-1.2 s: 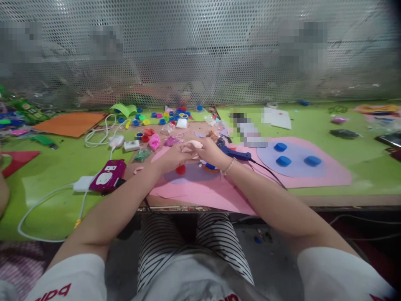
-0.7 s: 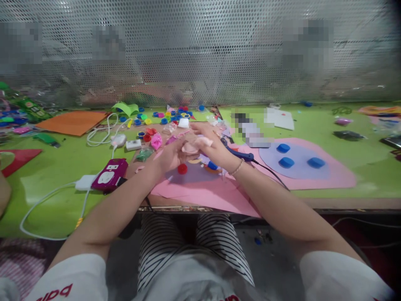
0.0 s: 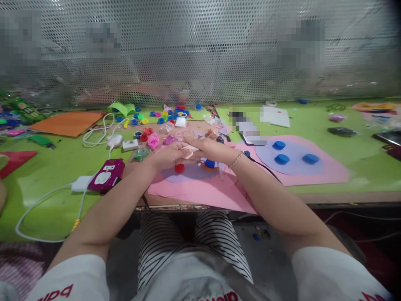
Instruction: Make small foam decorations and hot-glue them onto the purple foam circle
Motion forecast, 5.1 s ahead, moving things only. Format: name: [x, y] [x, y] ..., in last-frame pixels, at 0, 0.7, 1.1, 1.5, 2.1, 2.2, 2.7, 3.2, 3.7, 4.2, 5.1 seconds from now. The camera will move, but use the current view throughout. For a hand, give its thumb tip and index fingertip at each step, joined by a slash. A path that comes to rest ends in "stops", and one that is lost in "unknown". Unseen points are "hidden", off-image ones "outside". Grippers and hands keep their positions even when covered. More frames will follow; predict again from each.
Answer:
pale peach foam clay: [189, 151] [190, 152] [190, 149] [193, 144] [190, 153] [190, 148] [193, 143] [190, 151] [191, 144] [183, 146] [185, 140]
left hand: [195, 152]/[197, 152] [189, 144]/[187, 148] [193, 143]/[199, 147] [198, 162]/[205, 148] [192, 144]/[195, 148] [190, 139]/[203, 146] [197, 154]/[203, 144] [187, 134]/[198, 146] [185, 131]/[201, 141] [190, 135]/[187, 144] [174, 124]/[189, 128]
right hand: [190, 153]/[180, 143] [184, 158]/[178, 135] [186, 151]/[182, 148] [195, 126]/[195, 138] [183, 159]/[188, 154] [184, 151]/[192, 154] [198, 124]/[194, 136] [184, 157]/[187, 150] [186, 141]/[190, 149] [188, 154]/[181, 132] [189, 148]/[183, 136]

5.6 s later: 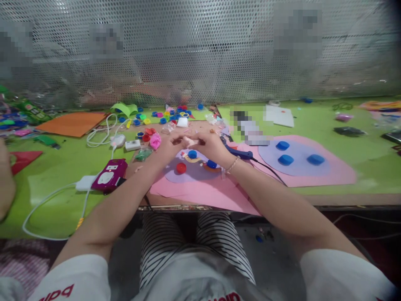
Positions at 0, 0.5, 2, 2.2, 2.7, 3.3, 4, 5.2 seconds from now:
pale peach foam clay: [189, 141] [199, 130] [193, 145] [192, 143] [192, 136] [190, 140] [193, 130] [189, 145]
left hand: [191, 141]/[190, 136] [187, 137]/[185, 135] [197, 156]/[199, 146] [195, 150]/[195, 144] [189, 137]/[188, 139] [192, 145]/[191, 140] [181, 131]/[179, 133] [193, 144]/[193, 142]
right hand: [190, 145]/[187, 139] [215, 116]/[215, 115] [191, 148]/[186, 141] [190, 144]/[190, 143] [199, 131]/[201, 128] [190, 149]/[187, 127] [206, 124]/[206, 117] [190, 150]/[183, 140]

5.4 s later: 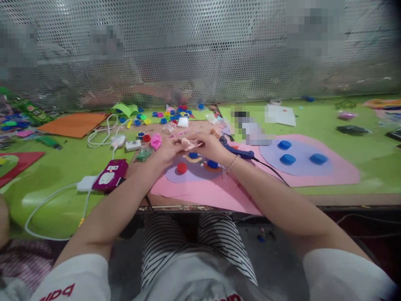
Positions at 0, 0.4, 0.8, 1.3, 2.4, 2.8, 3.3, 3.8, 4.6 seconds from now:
pale peach foam clay: [190, 144] [196, 132] [192, 142] [190, 146] [191, 143] [199, 130] [190, 144] [197, 136] [187, 144]
left hand: [193, 144]/[189, 142] [189, 141]/[189, 137] [196, 146]/[193, 142] [194, 143]/[191, 143] [194, 144]/[193, 145] [185, 133]/[189, 137] [197, 150]/[196, 145] [190, 136]/[192, 143] [194, 147]/[192, 148]
right hand: [190, 150]/[183, 141] [206, 127]/[206, 122] [195, 148]/[188, 129] [192, 148]/[191, 144] [190, 148]/[190, 145] [208, 121]/[212, 106] [193, 147]/[185, 144] [204, 125]/[203, 125] [192, 149]/[183, 140]

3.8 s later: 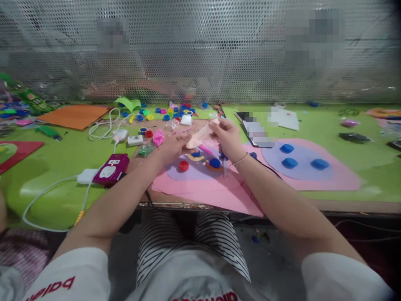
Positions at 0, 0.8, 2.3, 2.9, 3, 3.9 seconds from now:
pale peach foam clay: [200, 135] [190, 142] [192, 138] [220, 127] [212, 131] hidden
left hand: [194, 134]/[195, 141] [197, 145]/[195, 146] [189, 132]/[188, 137] [188, 137]/[180, 139] [188, 140]/[184, 138] [172, 138]/[172, 134]
right hand: [208, 124]/[207, 123] [194, 147]/[186, 138] [200, 136]/[198, 124] [226, 111]/[218, 123] [216, 117]/[217, 129] [206, 128]/[206, 131]

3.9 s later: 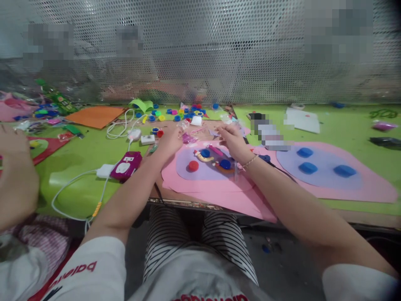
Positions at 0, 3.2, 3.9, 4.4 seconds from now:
right hand: [217, 129]/[217, 132] [197, 156]/[188, 132] [198, 151]/[193, 126] unknown

